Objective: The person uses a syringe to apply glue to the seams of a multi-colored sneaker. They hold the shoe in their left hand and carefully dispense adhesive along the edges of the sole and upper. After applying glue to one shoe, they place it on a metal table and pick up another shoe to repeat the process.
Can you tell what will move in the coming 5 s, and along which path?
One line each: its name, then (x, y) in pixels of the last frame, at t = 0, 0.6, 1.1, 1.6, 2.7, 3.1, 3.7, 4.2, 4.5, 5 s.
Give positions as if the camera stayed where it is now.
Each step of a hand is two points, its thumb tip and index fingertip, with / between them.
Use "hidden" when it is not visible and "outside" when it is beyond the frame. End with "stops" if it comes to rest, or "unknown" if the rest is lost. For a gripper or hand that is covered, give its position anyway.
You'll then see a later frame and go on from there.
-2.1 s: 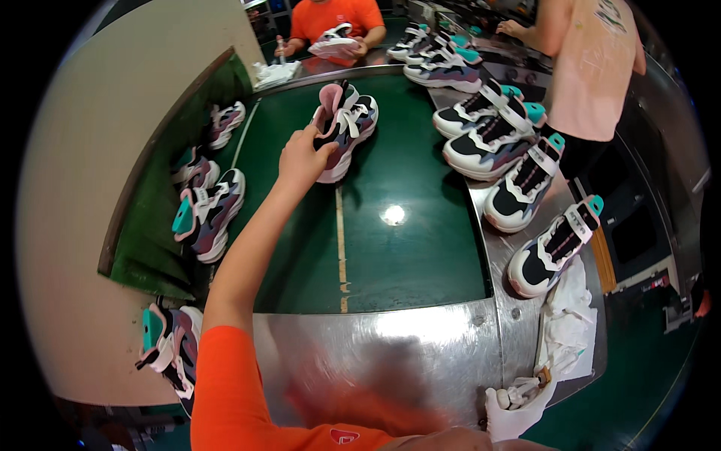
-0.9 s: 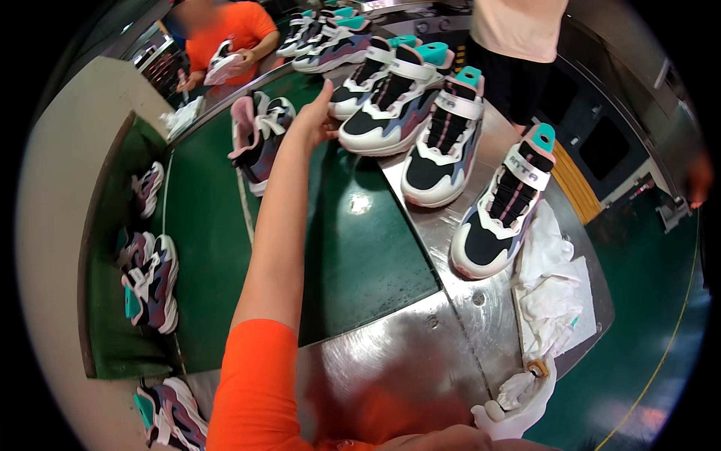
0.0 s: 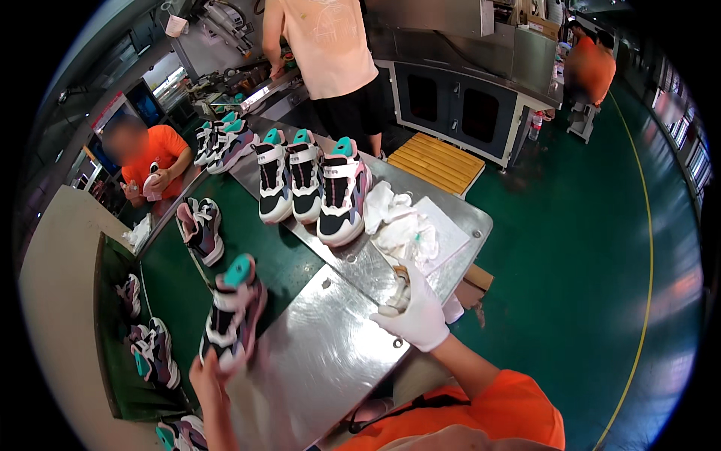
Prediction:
glue syringe with green tip: (399, 282) (411, 301) (400, 342) (259, 390) (257, 391) (261, 389) (273, 381) (294, 369) (303, 364) (317, 360)
multi-colored sneaker with teal last: (233, 316) (269, 385) (275, 413) (262, 422) (264, 418) (268, 416) (270, 415) (273, 414) stops
left hand: (210, 348)/(212, 348) (273, 381)/(245, 349) (289, 441)/(276, 436) (274, 441)/(270, 431) (275, 443)/(273, 434) (276, 445)/(273, 434) (276, 443)/(273, 437) (276, 443)/(272, 433) (275, 444)/(270, 432) (272, 441)/(265, 432)
right hand: (375, 314)/(403, 259) (404, 339)/(406, 286) (413, 370)/(396, 327) (291, 363)/(257, 384) (254, 363)/(254, 375) (260, 366)/(260, 375) (276, 359)/(277, 372) (305, 337)/(298, 357) (323, 333)/(310, 350) (361, 328)/(323, 349)

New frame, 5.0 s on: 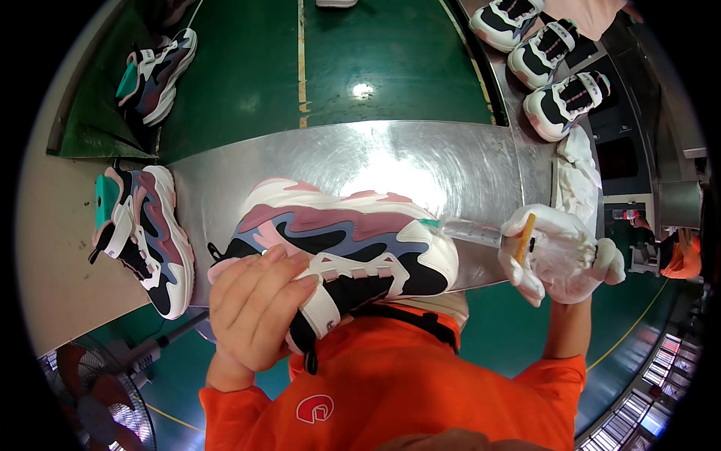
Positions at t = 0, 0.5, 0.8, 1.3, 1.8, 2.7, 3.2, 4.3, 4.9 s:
glue syringe with green tip: (491, 236) (499, 253) (499, 263) (495, 286) (499, 305) (443, 290) (427, 286) (500, 252) (576, 268)
multi-colored sneaker with teal last: (336, 250) (345, 255) (343, 263) (345, 268) (348, 268) (369, 236) (365, 226) (329, 227) (411, 286)
left hand: (302, 297)/(303, 277) (326, 305)/(295, 284) (334, 318)/(296, 301) (339, 321)/(303, 310) (342, 321)/(309, 310) (340, 266)/(308, 216) (338, 253)/(303, 198) (416, 215)/(414, 179) (449, 228)/(449, 115)
right hand: (627, 289)/(501, 225) (607, 307)/(505, 250) (594, 319)/(499, 255) (563, 354)/(499, 279) (556, 378)/(496, 296) (429, 389)/(444, 309) (411, 375)/(428, 310) (439, 310)/(490, 252) (597, 360)/(572, 252)

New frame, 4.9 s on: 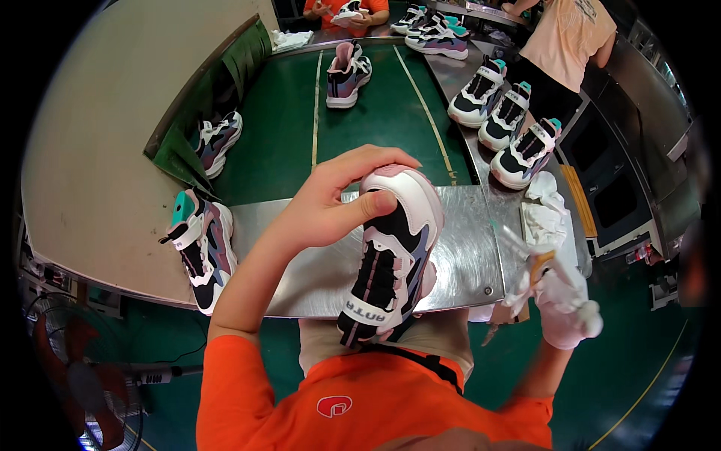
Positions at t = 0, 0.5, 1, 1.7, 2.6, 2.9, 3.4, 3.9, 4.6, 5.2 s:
glue syringe with green tip: (527, 253) (484, 210) (462, 197) (414, 203) (447, 252) (457, 258) (468, 267) (471, 270) (467, 279) (465, 261)
multi-colored sneaker with teal last: (392, 254) (387, 249) (379, 237) (363, 237) (365, 251) (364, 252) (363, 256) (345, 264) (354, 249) (334, 241)
left hand: (399, 201)/(406, 164) (400, 199)/(409, 165) (382, 189)/(391, 158) (315, 175)/(328, 162) (307, 175)/(325, 166) (307, 174)/(324, 165) (301, 175)/(314, 172) (283, 179)/(299, 186) (307, 169)/(322, 194) (300, 209)/(299, 197)
right hand: (573, 318)/(529, 249) (528, 248)/(494, 202) (560, 217)/(475, 195) (485, 208)/(421, 212) (499, 256)/(457, 262) (519, 272)/(473, 267) (523, 285)/(480, 272) (523, 283)/(482, 276) (547, 325)/(476, 278) (504, 289)/(470, 268)

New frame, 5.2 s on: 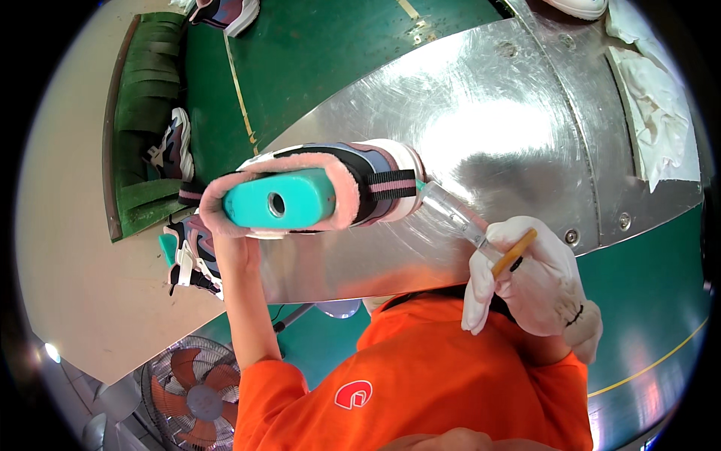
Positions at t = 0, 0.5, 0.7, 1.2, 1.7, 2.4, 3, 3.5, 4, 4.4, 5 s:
glue syringe with green tip: (473, 230) (454, 234) (454, 237) (450, 241) (451, 253) (438, 294) (482, 298) (526, 220) (570, 220) (570, 288) (400, 252)
multi-colored sneaker with teal last: (310, 189) (327, 225) (331, 219) (339, 223) (364, 238) (398, 238) (384, 232) (378, 221) (341, 236) (331, 233) (324, 234)
left hand: (244, 188)/(242, 169) (265, 271)/(277, 253) (273, 282)/(288, 261) (286, 293)/(312, 281) (341, 330)/(357, 301) (381, 347)/(394, 308) (364, 343)/(394, 311) (338, 308)/(317, 271) (331, 285)/(257, 230) (322, 292)/(270, 236) (331, 290)/(290, 247)
right hand: (548, 303)/(487, 242) (535, 303)/(479, 244) (533, 307)/(478, 244) (517, 314)/(468, 242) (495, 335)/(463, 240) outside/(467, 263) (508, 450)/(535, 260) (450, 310)/(525, 215) (464, 322)/(564, 207) (463, 379)/(571, 245) (368, 374)/(433, 177)

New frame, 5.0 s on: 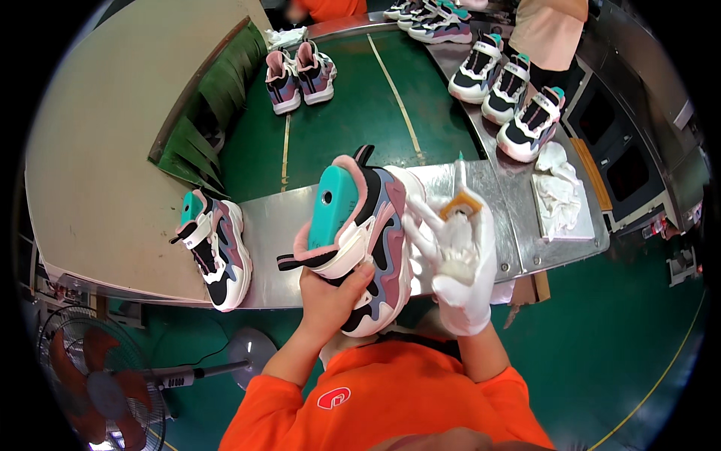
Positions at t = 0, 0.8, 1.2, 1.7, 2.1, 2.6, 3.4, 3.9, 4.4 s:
glue syringe with green tip: (461, 196) (547, 235) (546, 246) (546, 255) (535, 234) (555, 225) hidden hidden hidden
multi-colored sneaker with teal last: (360, 242) (345, 153) (342, 82) (332, 89) stops
multi-colored sneaker with teal last: hidden (454, 49) (454, 49) (447, 51) (360, 143) (384, 180) (340, 243) (320, 233) (305, 253)
left hand: (370, 266)/(346, 235) (341, 153)/(322, 137) (341, 73)/(323, 57) (428, 55)/(430, 64) (323, 166)/(327, 165) (416, 243)/(431, 207) (379, 258)/(366, 242) (380, 256)/(359, 248) (368, 268)/(363, 248)
right hand: (422, 281)/(464, 188) (500, 255)/(542, 229) (497, 270)/(540, 240) (500, 262)/(529, 246) (500, 254)/(539, 225) (524, 243)/(554, 210) (405, 195)/(413, 158) (371, 199)/(373, 168) (373, 199)/(376, 170)

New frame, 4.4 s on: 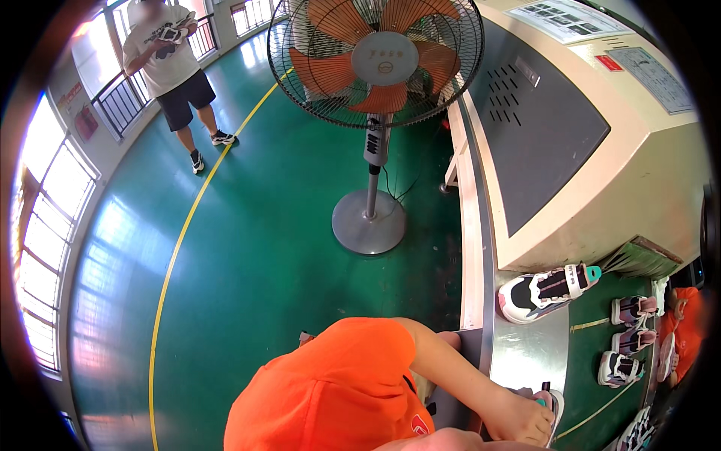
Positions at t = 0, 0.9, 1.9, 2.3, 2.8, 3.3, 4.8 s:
glue syringe with green tip: hidden hidden outside (547, 448) (552, 445) outside outside
multi-colored sneaker with teal last: (544, 410) (543, 414) (541, 423) (547, 412) (546, 413) (545, 419) (538, 434)
left hand: outside/(533, 450) outside/(527, 450) (511, 435)/(522, 434) (522, 444)/(526, 437) (521, 438)/(524, 439) (522, 436)/(525, 441) (520, 430)/(527, 434)
right hand: (532, 410)/(551, 410) (531, 420)/(546, 422) outside outside outside/(557, 449) outside unknown

